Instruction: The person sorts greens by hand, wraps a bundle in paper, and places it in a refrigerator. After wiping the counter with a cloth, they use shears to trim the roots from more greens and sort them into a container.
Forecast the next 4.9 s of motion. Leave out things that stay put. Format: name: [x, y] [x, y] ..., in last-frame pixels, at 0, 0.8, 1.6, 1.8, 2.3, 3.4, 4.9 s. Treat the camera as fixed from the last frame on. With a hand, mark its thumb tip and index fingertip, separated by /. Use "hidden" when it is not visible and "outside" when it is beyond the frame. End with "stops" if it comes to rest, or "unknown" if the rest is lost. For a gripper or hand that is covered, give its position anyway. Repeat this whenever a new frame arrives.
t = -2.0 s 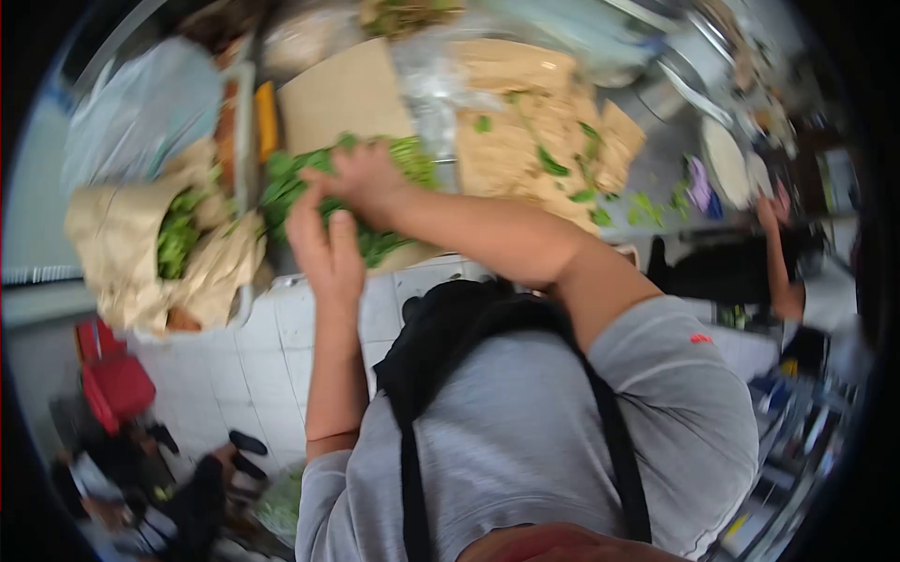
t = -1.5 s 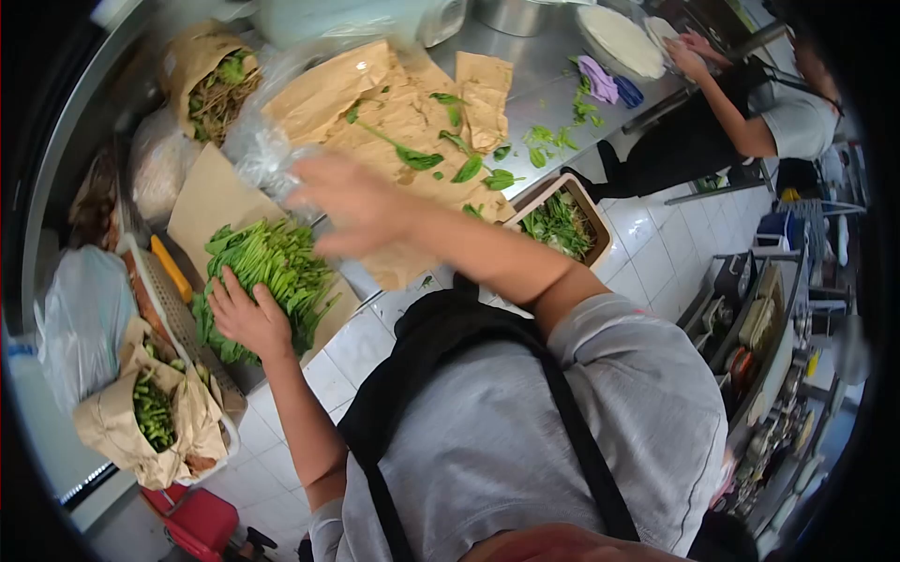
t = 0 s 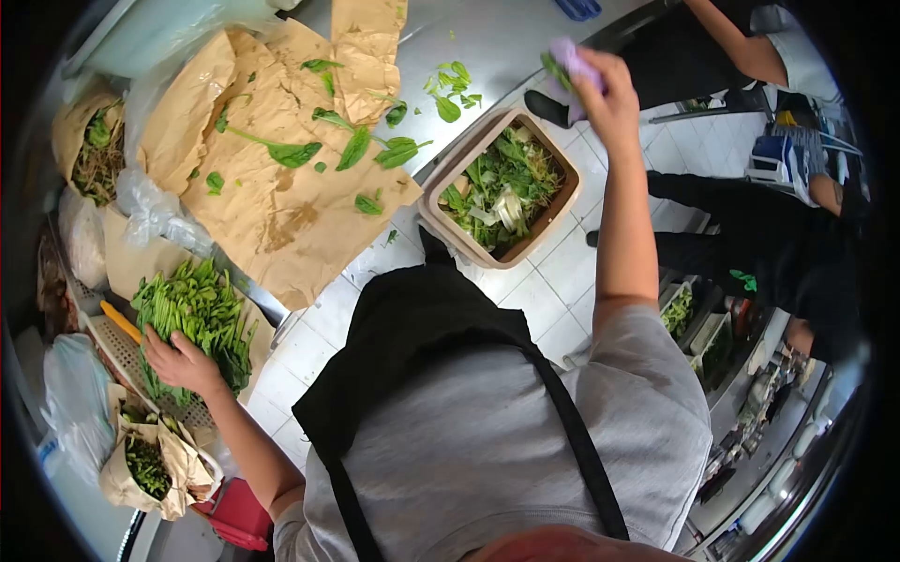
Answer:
bunch of leafy greens: [193, 323] [183, 329] [170, 341] [172, 341] [175, 334] [198, 313] [193, 311]
crumpled brown paper: [281, 155] [281, 155] [288, 182] [296, 144] [347, 47] [514, 216] [444, 200]
clear plastic bag: [155, 208] [155, 208] [155, 208] [155, 208] [155, 208] [465, 225] [491, 191]
purple cloth: [577, 73] [496, 24] outside stops
right hand: [576, 75]/[577, 53] [513, 38]/[489, 16] [237, 255]/[208, 201] [235, 158]/[229, 132] [320, 67]/[337, 17] [488, 204]/[493, 208] [528, 180]/[532, 161]

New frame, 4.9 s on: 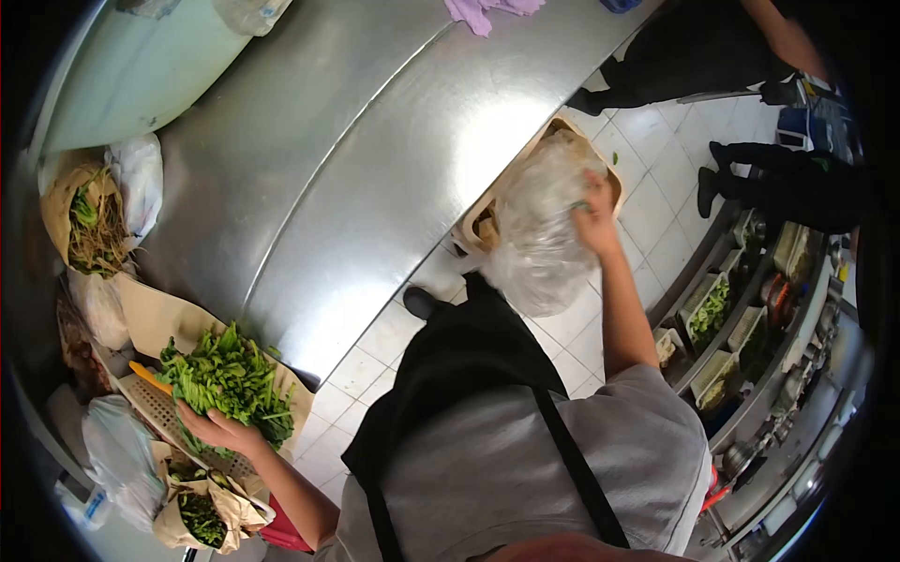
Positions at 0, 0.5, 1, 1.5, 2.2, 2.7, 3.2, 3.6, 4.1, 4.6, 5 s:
bunch of leafy greens: [229, 386] [220, 390] [208, 408] [210, 421] [222, 439] [224, 427] [216, 425] [191, 379] [171, 369] [181, 341] [184, 344]
smooth brown wrapping paper: [169, 323] [169, 323] [169, 323] [169, 323] [169, 323] [171, 301] [275, 341] [256, 310] [247, 328] stops
clear plastic bag: [541, 225] [548, 208] [482, 247] [482, 247] [482, 247] [482, 247] [482, 247] hidden hidden hidden hidden
purple cloth: [485, 11] [485, 11] outside [269, 107] stops
left hand: [208, 411]/[177, 401] [206, 408]/[175, 401] [207, 404]/[173, 403] [203, 406]/[177, 405] [194, 456]/[183, 439] [302, 425]/[285, 422] [231, 443]/[229, 445] [194, 402]/[199, 398] [184, 378]/[196, 378] [176, 334]/[173, 332] [189, 341]/[194, 331]
right hand: [577, 203]/[581, 181] [549, 222]/[558, 195] [408, 10]/outside [165, 360]/[130, 326] [245, 412]/[188, 423] [241, 408]/[188, 420] [247, 421]/[208, 403] [207, 393]/[196, 356] [239, 397]/[179, 403] [229, 386]/[183, 383] [223, 387]/[183, 382]

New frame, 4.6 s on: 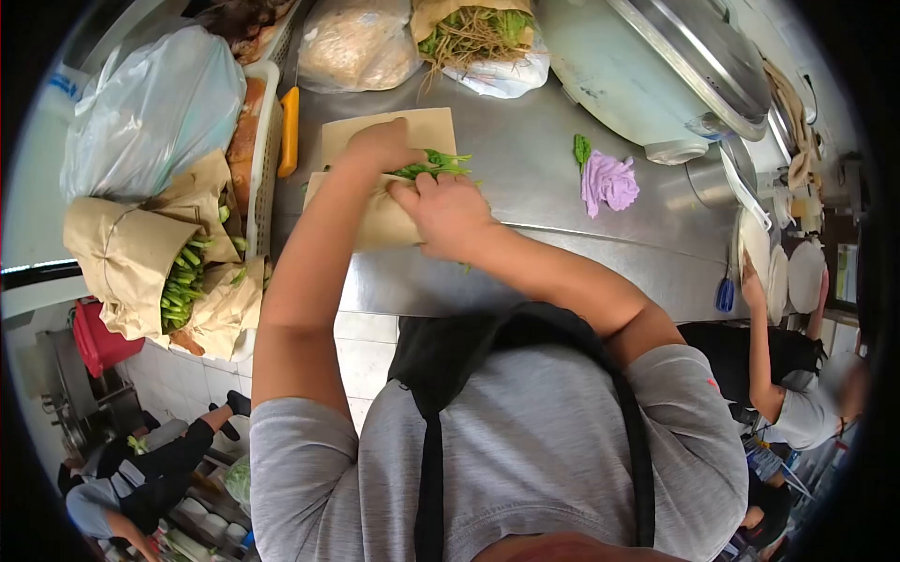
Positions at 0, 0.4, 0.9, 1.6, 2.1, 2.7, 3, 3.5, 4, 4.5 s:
bunch of leafy greens: [429, 166] [421, 168] [440, 163] [467, 156] hidden hidden hidden hidden hidden hidden
smooth brown wrapping paper: [391, 208] [384, 207] [400, 212] [400, 189] [400, 188] [388, 190] [391, 200] [435, 199] [455, 208] [451, 206]
left hand: [413, 152]/[399, 143] [402, 166]/[407, 166] [399, 168]/[402, 168] [369, 130]/[361, 131] [365, 135]/[363, 136] [369, 147]/[365, 151] [384, 185]/[364, 164] [454, 133]/[441, 86] unknown
right hand: [429, 238]/[401, 184] [430, 234]/[400, 184] [422, 221]/[390, 180] [411, 179]/[381, 158] [415, 191]/[386, 131] [411, 195]/[379, 140] [417, 195]/[376, 154] [512, 215]/[499, 170] [547, 208]/[538, 172] [547, 206]/[540, 172]

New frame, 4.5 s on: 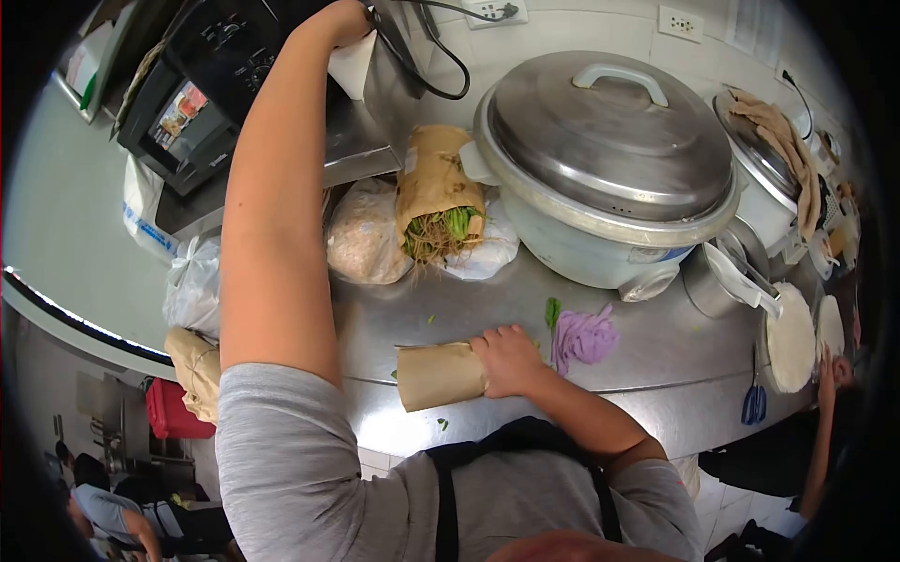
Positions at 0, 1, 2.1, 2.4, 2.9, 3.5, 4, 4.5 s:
bunch of leafy greens: hidden [373, 485] [157, 455] [137, 448] hidden hidden hidden [136, 402]
smooth brown wrapping paper: [453, 372] [336, 391] [181, 458] [154, 443] [158, 430] [161, 479] [153, 449] [117, 371]
green rubber band: hidden [280, 455] [157, 470] [158, 442] [150, 410] [153, 466] [145, 433] [105, 357]
glass refrigerator door: hidden hidden [175, 346] [175, 346] [175, 346] [168, 329] [141, 372] [131, 372]
left hand: [353, 27]/[354, 25] [270, 451]/[278, 461] [161, 492]/[167, 490] [161, 467]/[156, 451] [155, 438]/[138, 434] [83, 355]/[82, 346] [97, 456]/[92, 447] [104, 435]/[105, 414]
right hand: [493, 377]/[483, 350] [349, 414]/[323, 405] [188, 465]/[187, 446] [164, 452]/[155, 429] [165, 421]/[170, 414] [157, 491]/[155, 471] [150, 454]/[150, 440] [115, 379]/[119, 366]

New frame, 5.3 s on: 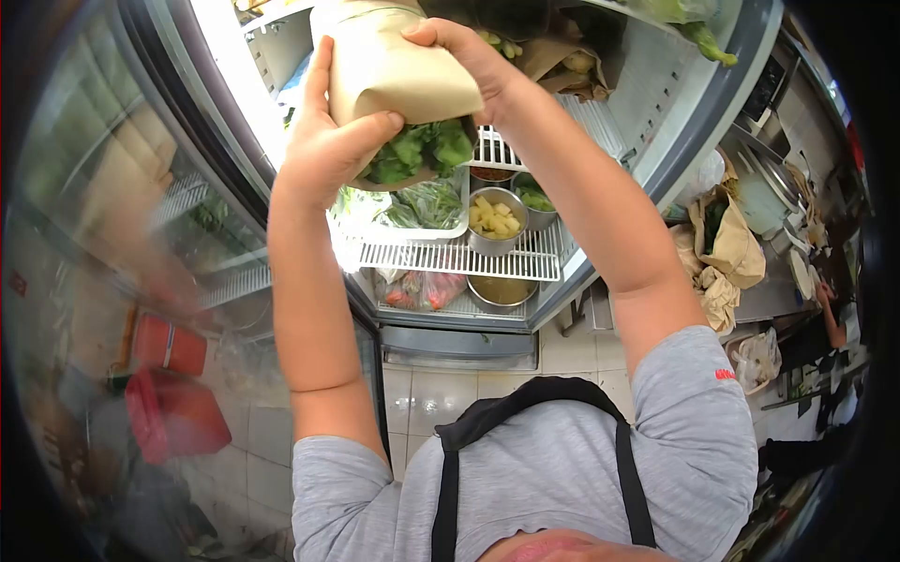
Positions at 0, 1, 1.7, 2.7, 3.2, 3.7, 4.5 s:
bunch of leafy greens: [419, 149] [297, 44] hidden [320, 40] [334, 42] [349, 29] [368, 14]
smooth brown wrapping paper: [394, 70] [334, 37] [470, 14] [350, 29] [364, 35] hidden hidden
left hand: [397, 112]/[339, 51] [358, 31]/[328, 30] [444, 41]/[460, 19] [333, 47]/[296, 41] [365, 39]/[333, 9] unknown
right hand: [407, 32]/[373, 55] [383, 4]/[382, 6] [387, 23]/outside [346, 31]/[341, 13] [353, 34]/[349, 21] unknown

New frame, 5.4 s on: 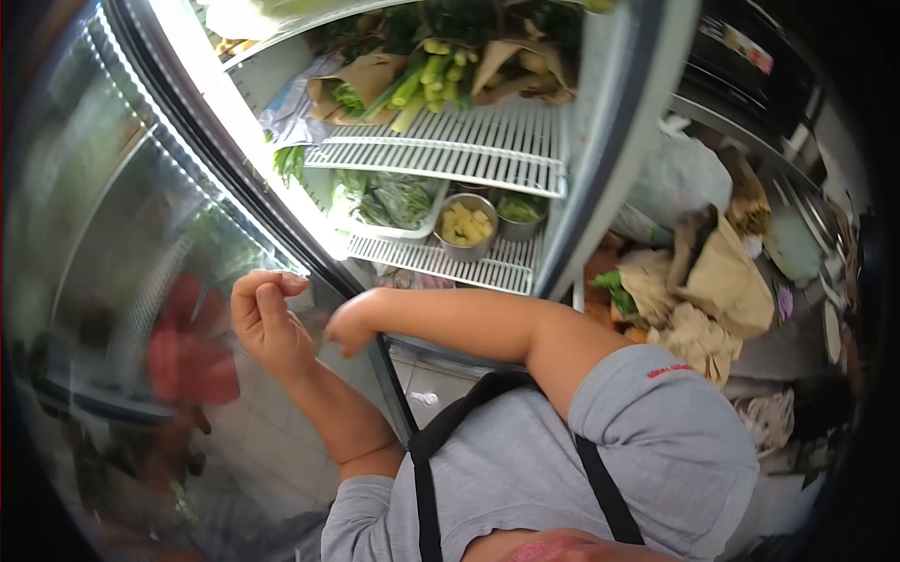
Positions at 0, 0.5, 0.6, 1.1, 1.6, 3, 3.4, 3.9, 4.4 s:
clear plastic bag: [766, 419] [766, 419] [766, 419] [766, 419] [766, 419] [766, 419] [764, 422] [754, 433] [777, 512]
purple cloth: [785, 302] [785, 302] [785, 302] [785, 302] [785, 302] [801, 377] [787, 428] [758, 444] hidden
loose green leaf: hidden hidden hidden [778, 288] [778, 288] [779, 369] [768, 419] hidden hidden

